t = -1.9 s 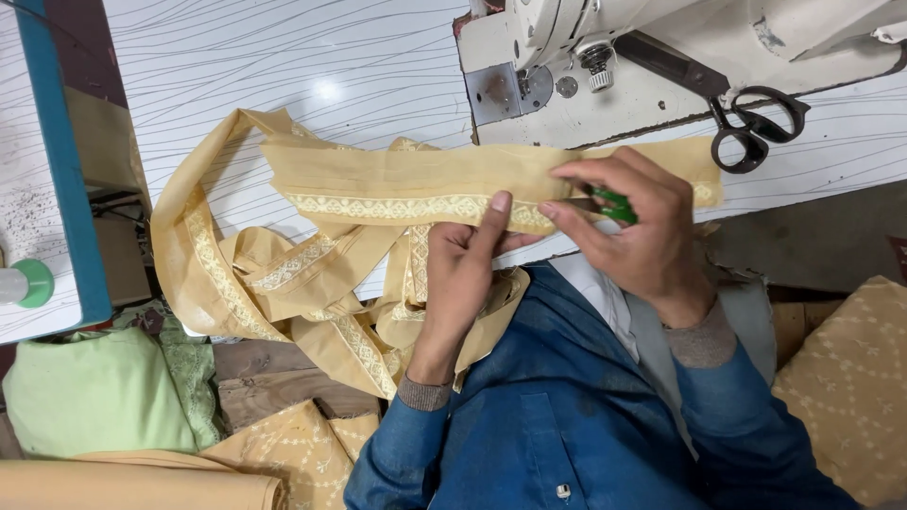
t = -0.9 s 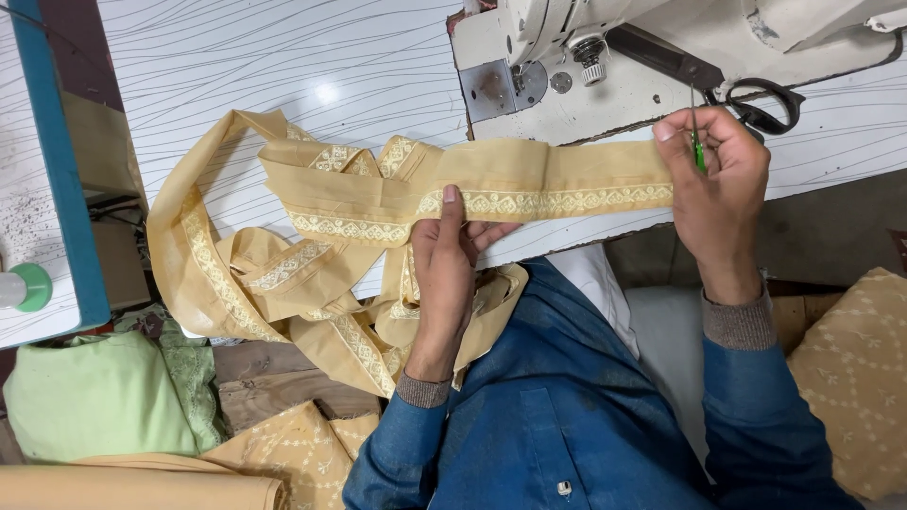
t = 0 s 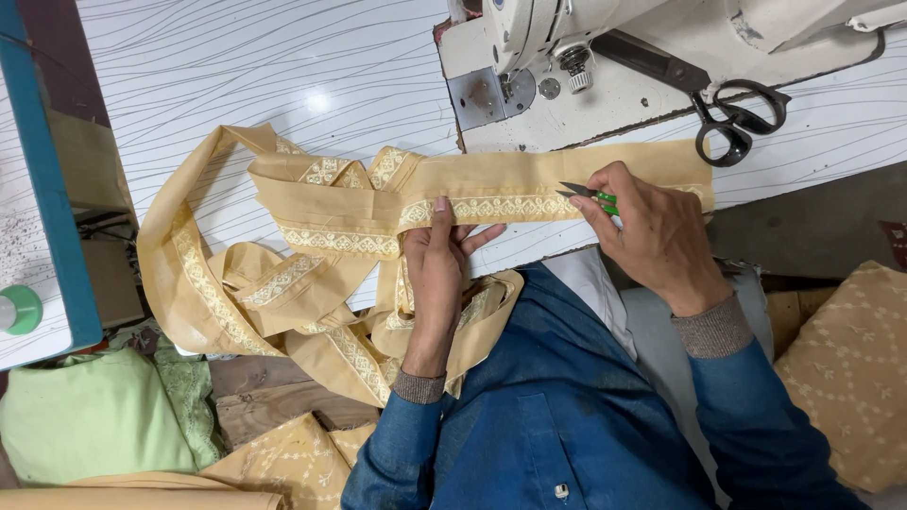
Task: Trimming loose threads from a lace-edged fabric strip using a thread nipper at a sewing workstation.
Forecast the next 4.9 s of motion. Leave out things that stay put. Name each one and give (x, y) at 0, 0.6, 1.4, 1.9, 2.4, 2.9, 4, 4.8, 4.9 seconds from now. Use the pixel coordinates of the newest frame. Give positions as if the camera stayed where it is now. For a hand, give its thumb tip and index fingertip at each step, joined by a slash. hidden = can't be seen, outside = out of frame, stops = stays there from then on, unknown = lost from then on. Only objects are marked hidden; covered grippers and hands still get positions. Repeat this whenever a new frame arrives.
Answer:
green-handled thread nipper: (595, 197) (597, 187) (611, 198) (607, 181) (602, 158) (608, 188) (649, 155) (715, 126) (863, 101)
left hand: (441, 204)/(452, 240) (443, 205)/(458, 243) (442, 207)/(457, 241) (443, 206)/(456, 247) (443, 208)/(457, 244) (444, 208)/(464, 241) (443, 208)/(463, 245) (451, 201)/(447, 262) (452, 199)/(449, 262)
right hand: (580, 199)/(597, 189) (563, 201)/(586, 167) (588, 193)/(607, 184) (588, 174)/(605, 173) (582, 155)/(584, 150) (591, 181)/(609, 179) (613, 140)/(616, 138) (686, 101)/(685, 106) (841, 76)/(808, 91)

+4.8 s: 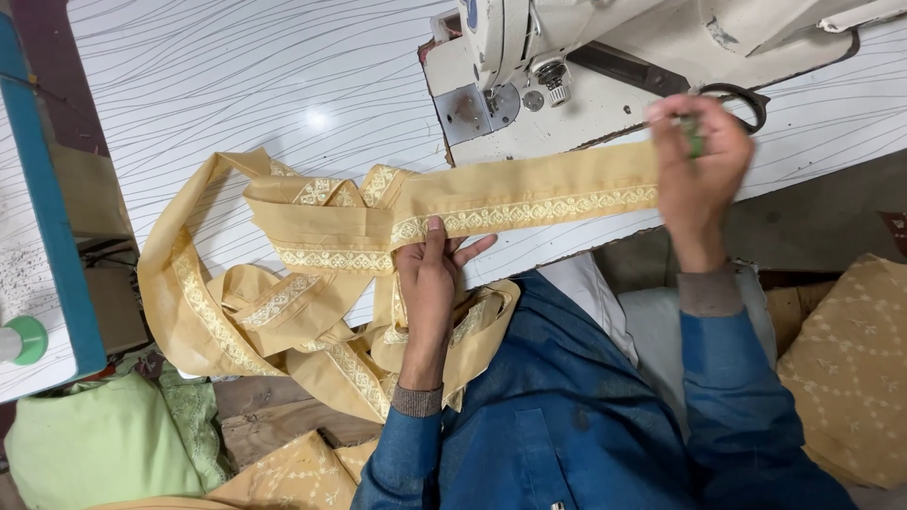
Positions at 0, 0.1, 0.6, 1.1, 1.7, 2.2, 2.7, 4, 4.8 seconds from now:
green-handled thread nipper: (690, 133) (829, 104) (563, 195) (643, 178) (606, 176) (530, 230) (543, 221) (541, 225) (541, 217)
left hand: (438, 217)/(437, 277) (439, 216)/(438, 277) (432, 220)/(444, 258) (421, 221)/(437, 252) (457, 215)/(465, 280) (451, 212)/(470, 283) (447, 221)/(482, 270) (461, 198)/(471, 265) (467, 213)/(479, 229)
right hand: (661, 111)/(660, 115) (806, 81)/(777, 96) (532, 207)/(542, 176) (601, 194)/(609, 165) (559, 181)/(557, 166) (509, 231)/(526, 235) (520, 209)/(520, 224) (516, 228)/(531, 219) (513, 219)/(528, 224)

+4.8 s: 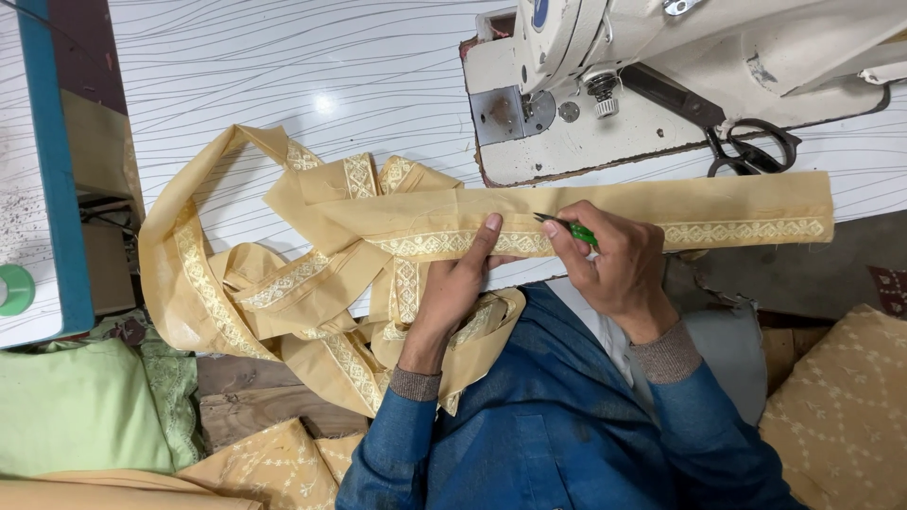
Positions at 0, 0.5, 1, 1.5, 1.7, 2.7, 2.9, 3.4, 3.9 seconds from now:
beige lace-edged fabric strip: (408, 244) (407, 244) (408, 242) (406, 236) (404, 234) (387, 244) stops
green-handled thread nipper: (574, 229) (586, 216) (626, 208) (650, 205) (657, 170) (574, 217) (605, 206) (591, 222) (700, 167)
left hand: (504, 216)/(506, 234) (511, 228)/(508, 246) (500, 211)/(502, 251) (461, 200)/(463, 252) (459, 206)/(459, 284) (454, 213)/(466, 265) (453, 217)/(471, 264) (447, 210)/(472, 268) (480, 216)/(485, 255)
right hand: (546, 228)/(559, 235) (537, 220)/(553, 207) (577, 195)/(587, 159) (608, 210)/(619, 209) (618, 187)/(646, 161) (531, 225)/(552, 186) (564, 194)/(565, 199) (558, 230)/(560, 242) (649, 162)/(661, 153)

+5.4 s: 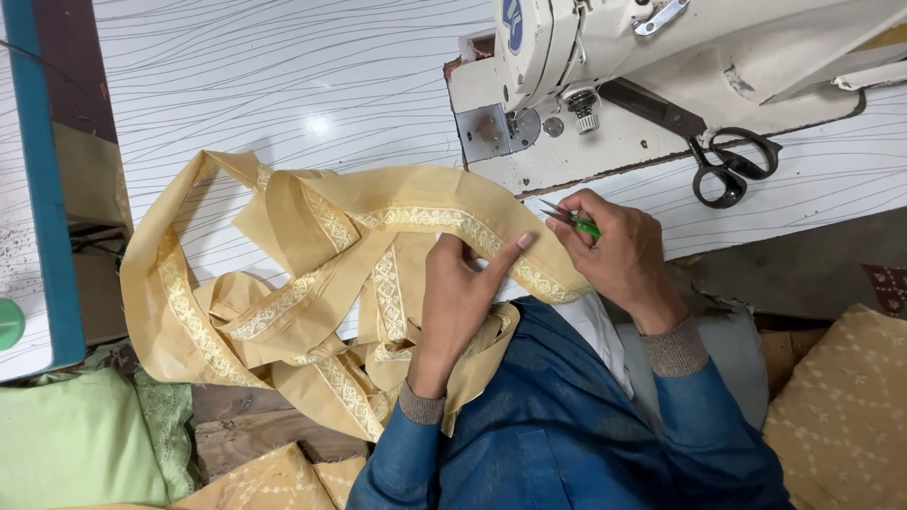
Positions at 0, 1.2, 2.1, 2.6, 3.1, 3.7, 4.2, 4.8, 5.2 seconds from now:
beige lace-edged fabric strip: (376, 255) (377, 257) (369, 257) (370, 259) (371, 259) (371, 258) (364, 259) (358, 259) (366, 261)
green-handled thread nipper: (577, 221) (551, 244) (579, 258) (574, 256) (562, 254) (628, 216) (766, 223) (612, 225) (583, 231)
left hand: (532, 243)/(483, 263) (453, 205)/(472, 193) (447, 211)/(466, 199) (446, 210)/(467, 197) (448, 209)/(469, 197) (447, 211)/(469, 201) (408, 169)/(434, 174) (477, 203)/(429, 182) (529, 207)/(501, 192)
right hand: (557, 228)/(563, 219) (535, 247)/(552, 244) (563, 260)/(576, 256) (554, 254)/(564, 254) (547, 250)/(556, 251) (588, 213)/(591, 210) (728, 214)/(771, 208) (571, 255)/(593, 219) (551, 256)/(572, 222)

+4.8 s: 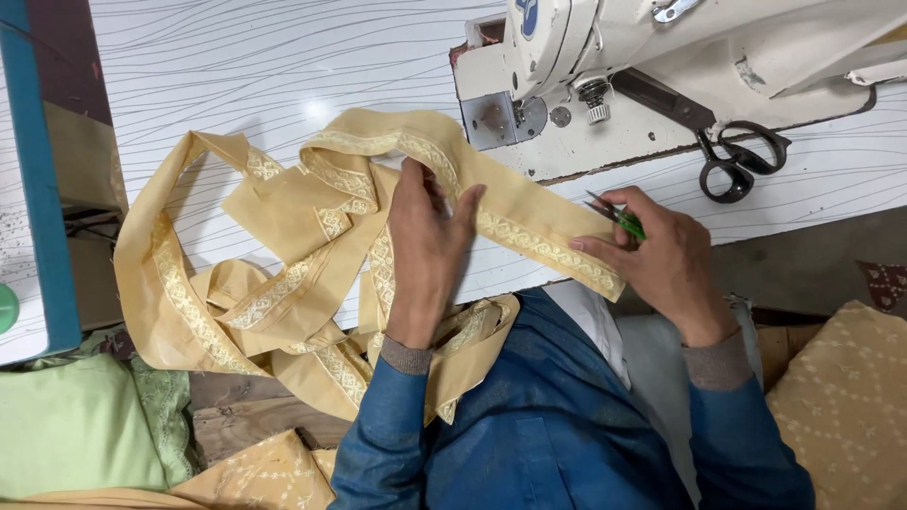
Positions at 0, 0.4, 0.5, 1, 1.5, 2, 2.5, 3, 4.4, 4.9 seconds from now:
green-handled thread nipper: (621, 217) (591, 223) (588, 226) (585, 221) (574, 202) (578, 182) (576, 208) (558, 206) (601, 172) (638, 177)
left hand: (485, 192)/(435, 170) (538, 197)/(509, 182) (534, 193)/(518, 184) (517, 175)/(517, 177) (485, 165)/(493, 167) (530, 205)/(521, 176) (523, 184)/(518, 185) (524, 185)/(519, 186) (505, 212)/(504, 174) (530, 208)/(506, 171)
right hand: (578, 247)/(601, 211) (558, 247)/(581, 213) (557, 248)/(580, 219) (561, 230)/(578, 217) (530, 218)/(559, 194) (542, 188)/(540, 184) (555, 210)/(570, 207) (536, 207)/(558, 211) (574, 167)/(574, 171) (602, 178)/(636, 158)

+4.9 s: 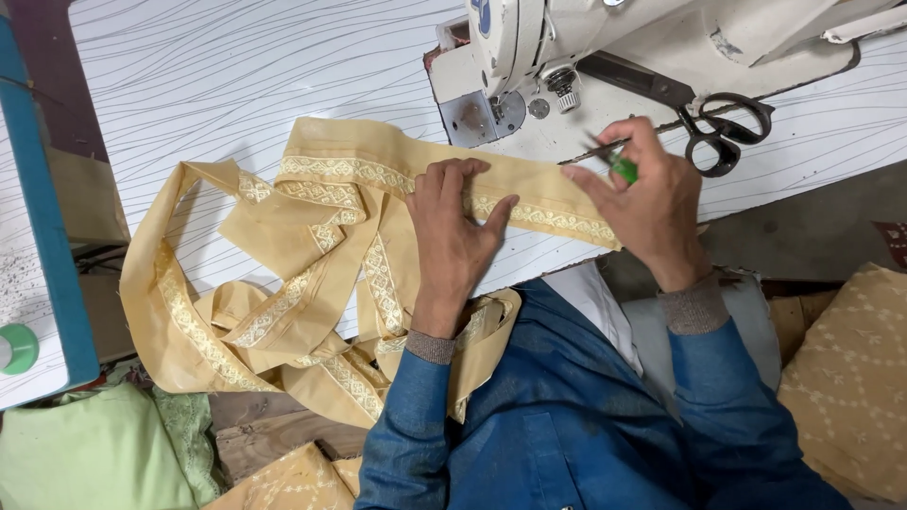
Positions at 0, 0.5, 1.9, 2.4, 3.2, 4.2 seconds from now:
beige lace-edged fabric strip: (363, 255) (363, 253) (361, 256) (362, 253) (328, 229) (350, 197)
green-handled thread nipper: (615, 162) (612, 171) (670, 139) (642, 162) (605, 195) (610, 188)
left hand: (511, 202)/(483, 169) (490, 200)/(480, 166) (485, 199)/(478, 170) (495, 194)/(481, 169) (431, 196)/(404, 198) (438, 201)/(416, 181)
right hand: (580, 166)/(612, 143) (582, 176)/(612, 155) (642, 139)/(672, 129) (597, 166)/(612, 149) (572, 191)/(580, 188) (570, 193)/(570, 184)

